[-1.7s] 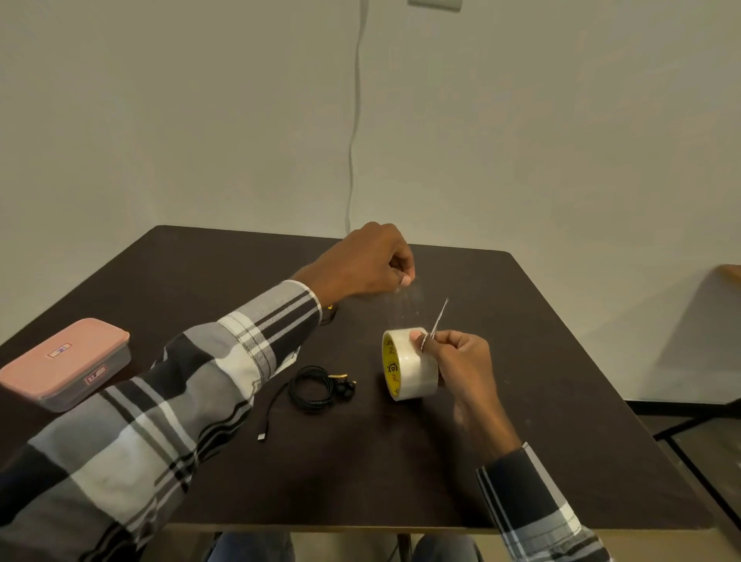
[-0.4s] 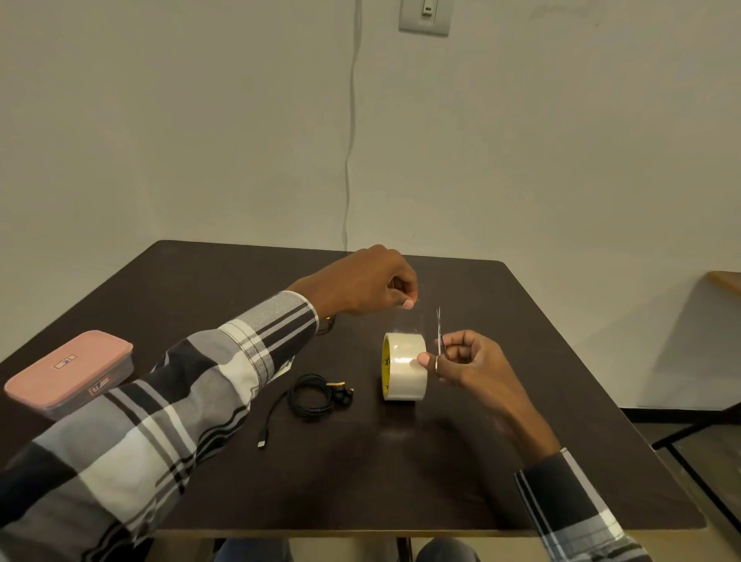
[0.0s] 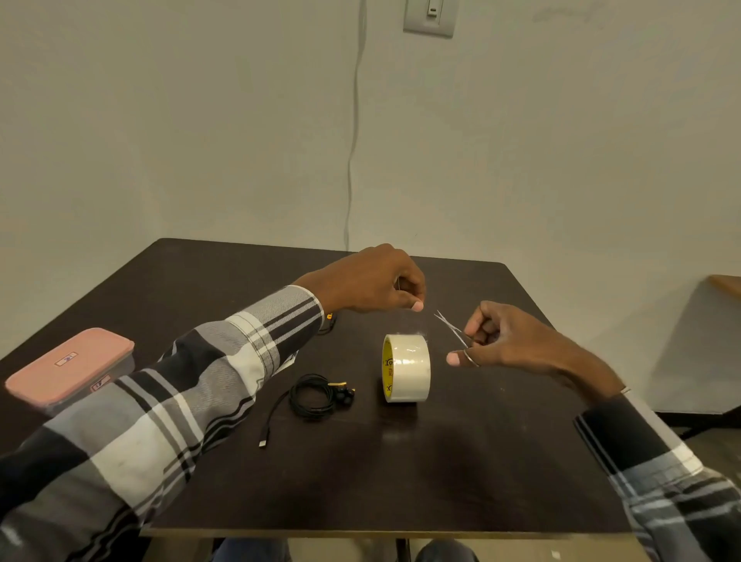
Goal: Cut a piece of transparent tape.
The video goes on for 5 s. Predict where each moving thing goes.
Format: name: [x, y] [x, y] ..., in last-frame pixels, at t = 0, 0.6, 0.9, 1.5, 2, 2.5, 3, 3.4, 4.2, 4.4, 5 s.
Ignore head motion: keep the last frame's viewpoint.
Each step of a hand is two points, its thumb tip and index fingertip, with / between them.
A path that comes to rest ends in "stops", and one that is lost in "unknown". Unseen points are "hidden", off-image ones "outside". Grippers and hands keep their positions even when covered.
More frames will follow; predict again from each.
small metal scissors: [457, 335] [449, 331] [446, 328] [445, 327] [452, 334] [446, 334] [442, 331] [463, 336] [436, 335] [435, 334] [446, 332]
right hand: [448, 360]/[466, 340] [446, 357]/[461, 329] [444, 352]/[458, 326] [449, 353]/[460, 329] [455, 365]/[464, 333] [440, 359]/[454, 331] [441, 356]/[453, 332] [459, 366]/[467, 337] [433, 360]/[447, 345] [431, 355]/[446, 343] [445, 362]/[448, 343]

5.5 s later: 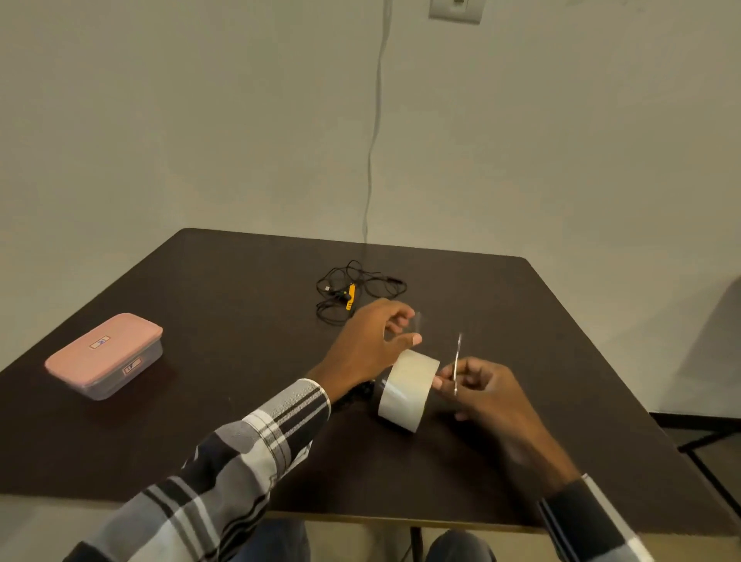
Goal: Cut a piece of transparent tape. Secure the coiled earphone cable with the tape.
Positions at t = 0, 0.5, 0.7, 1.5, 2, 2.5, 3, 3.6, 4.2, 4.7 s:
roll of transparent tape: [409, 390] [424, 386] [427, 385] [471, 357] stops
small metal scissors: [456, 364] [463, 353] [461, 344] [468, 325] [486, 338] [474, 345] stops
piece of transparent tape: [413, 322] [399, 324] [403, 324] [405, 329] [420, 333] [419, 332] [427, 339] [386, 330] [356, 345] [348, 346]
coiled black earphone cable: [359, 394] [359, 394] [359, 394] [359, 394] [359, 394] [359, 394] [359, 394] [359, 394] [359, 394] [307, 393]
left hand: [418, 337]/[413, 316] [411, 337]/[400, 311] [412, 334]/[404, 310] [412, 337]/[406, 312] [426, 340]/[420, 316] [426, 338]/[420, 313] [419, 333]/[423, 318] [378, 325]/[385, 321] [332, 339]/[353, 334] [335, 375]/[324, 376]
right hand: [433, 381]/[436, 380] [444, 355]/[426, 360] [433, 352]/[426, 358] [454, 343]/[468, 330] [470, 351]/[492, 350] [478, 355]/[483, 351] [478, 343]/[484, 344] [390, 327]/[399, 314] [357, 340]/[368, 322] [353, 353]/[357, 328]

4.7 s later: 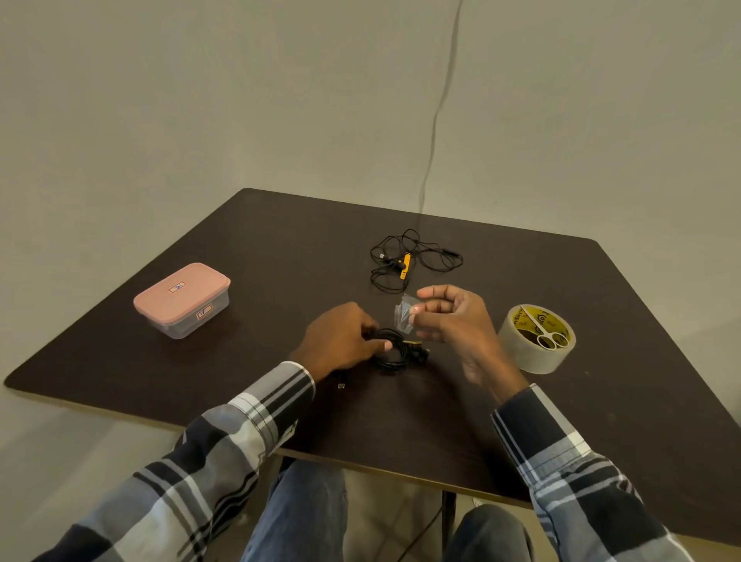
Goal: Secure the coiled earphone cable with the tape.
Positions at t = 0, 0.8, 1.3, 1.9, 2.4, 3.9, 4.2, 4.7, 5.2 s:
piece of transparent tape: [406, 314] [402, 303] [411, 290] [416, 291] [409, 299] [421, 295] [422, 290] [415, 305] [419, 303]
coiled black earphone cable: [391, 349] [395, 338] [401, 326] [413, 323] [414, 326] [417, 326] [418, 322] [415, 328] [420, 328]
left hand: [391, 341]/[378, 341] [392, 315]/[395, 315] [401, 304]/[403, 295] [416, 298]/[412, 298] [402, 295]/[409, 301] [417, 293]/[405, 291] [417, 295]/[416, 291] [416, 310]/[419, 308] [413, 303]/[411, 302]
right hand: [411, 321]/[417, 297] [400, 321]/[411, 284] [405, 304]/[416, 274] [410, 300]/[428, 262] [406, 311]/[434, 256] [420, 311]/[433, 288] [423, 306]/[421, 291] [421, 311]/[418, 308] [426, 308]/[422, 299]

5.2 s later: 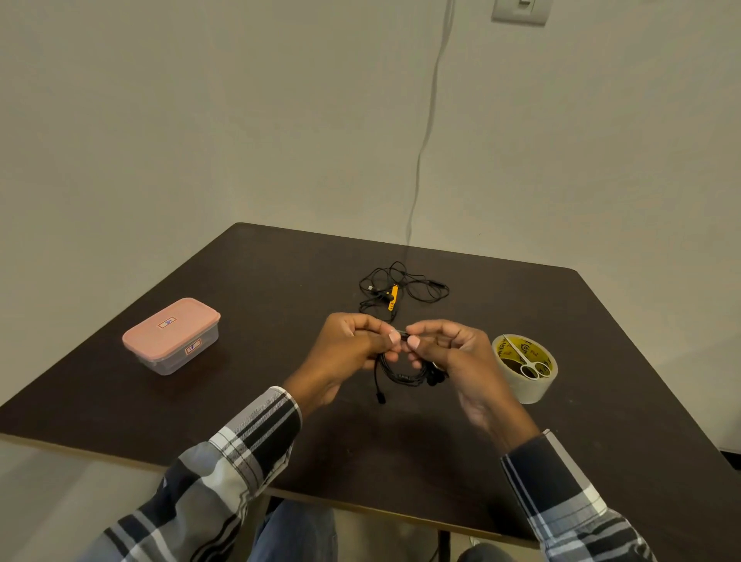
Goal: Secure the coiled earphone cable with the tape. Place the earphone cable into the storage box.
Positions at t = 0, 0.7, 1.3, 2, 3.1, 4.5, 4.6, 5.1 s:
piece of transparent tape: [404, 336] [403, 332] [406, 334] [379, 340] [327, 357] stops
coiled black earphone cable: [404, 362] [404, 358] [405, 361] [376, 359] [326, 372] stops
clear plastic storage box: [178, 348] [178, 348] [178, 348] [178, 348] [178, 348] [286, 353] [287, 354] [283, 340]
pink box lid: [171, 327] [171, 327] [171, 327] [171, 327] [171, 327] [280, 330] [281, 331] [271, 304]
left hand: [398, 336]/[396, 335] [398, 335]/[400, 330] [404, 339]/[402, 334] [375, 336]/[370, 341] [298, 335]/[295, 352] [277, 365]/[256, 316] [277, 366]/[254, 316] [279, 367]/[247, 311]
right hand: [411, 341]/[407, 332] [406, 337]/[406, 333] [411, 335]/[411, 328] [386, 342]/[383, 340] [336, 316]/[345, 331] [300, 345]/[303, 311] [302, 352]/[304, 311] [305, 306]/[300, 295]

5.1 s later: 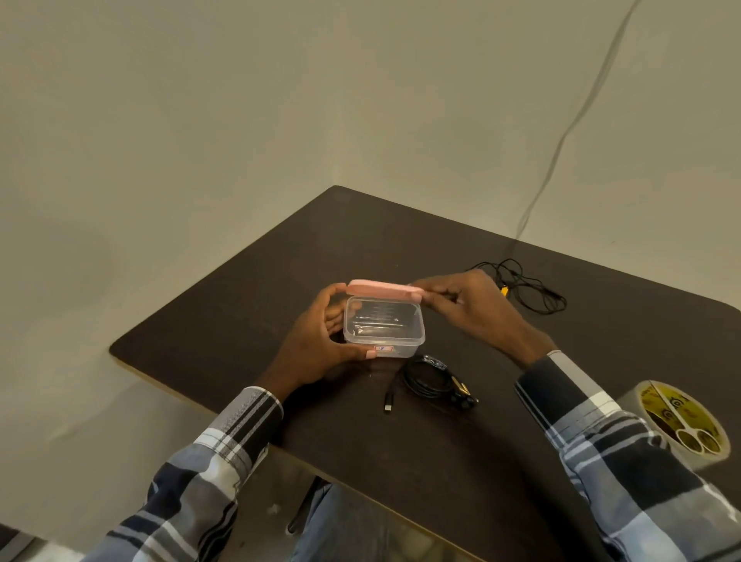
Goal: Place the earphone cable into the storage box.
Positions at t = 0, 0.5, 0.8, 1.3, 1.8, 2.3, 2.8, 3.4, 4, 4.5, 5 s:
piece of transparent tape: [434, 363] [434, 363] [434, 363] [435, 361] [450, 337] [423, 265] [392, 285] [389, 310] hidden hidden hidden
coiled black earphone cable: [430, 378] [430, 378] [430, 378] [427, 377] [440, 358] [415, 290] [384, 306] [384, 323] stops
pink box lid: [384, 290] [380, 298] [379, 298] [379, 298] [379, 298] [379, 298] [379, 298] [379, 298] [379, 298] [379, 280] [379, 271]
left hand: [375, 356]/[347, 287] [376, 354]/[348, 287] [374, 358]/[340, 277] [331, 319]/[315, 302] [407, 335]/[396, 311] [384, 293]/[383, 284] [368, 304]/[362, 293] [362, 307]/[359, 310] [336, 280]/[338, 284] [340, 262]/[343, 262] [333, 265]/[331, 260]
right hand: [415, 296]/[408, 282] [395, 282]/[400, 286] [436, 286]/[438, 293] [428, 363]/[445, 368] [450, 343]/[457, 344] [428, 277]/[433, 270] [395, 298]/[401, 296] [395, 313]/[394, 309] [418, 287]/[414, 293] [413, 283]/[409, 280] [418, 265]/[417, 267]

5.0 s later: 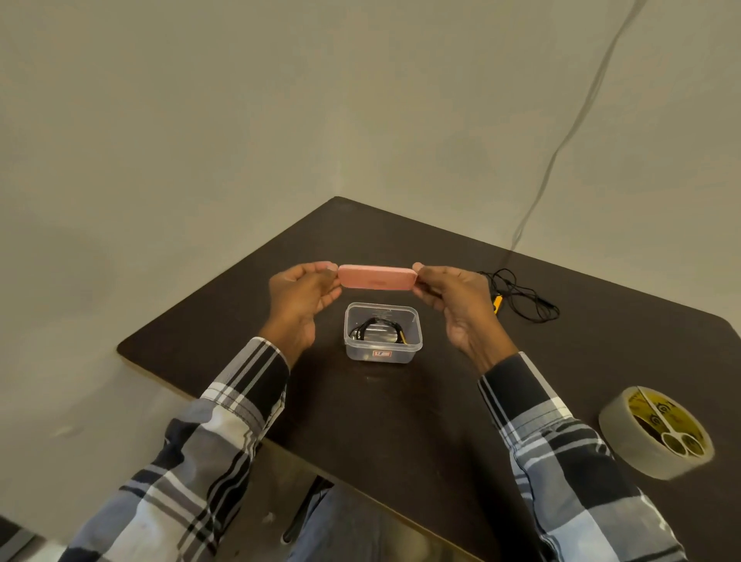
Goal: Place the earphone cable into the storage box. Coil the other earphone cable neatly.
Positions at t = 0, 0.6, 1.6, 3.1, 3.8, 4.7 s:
clear plastic storage box: [382, 333] [382, 333] [382, 333] [291, 312] stops
pink box lid: [377, 277] [384, 320] [387, 321] [289, 298] stops
left hand: [334, 270]/[332, 265] [350, 316]/[349, 303] [353, 300]/[354, 307] [299, 317]/[247, 284] [467, 348]/[456, 303] [496, 348]/[503, 329]
right hand: [415, 272]/[415, 274] [419, 327]/[422, 315] [417, 301]/[416, 315] [317, 302]/[325, 282] [488, 351]/[494, 330] [506, 323]/[500, 340]

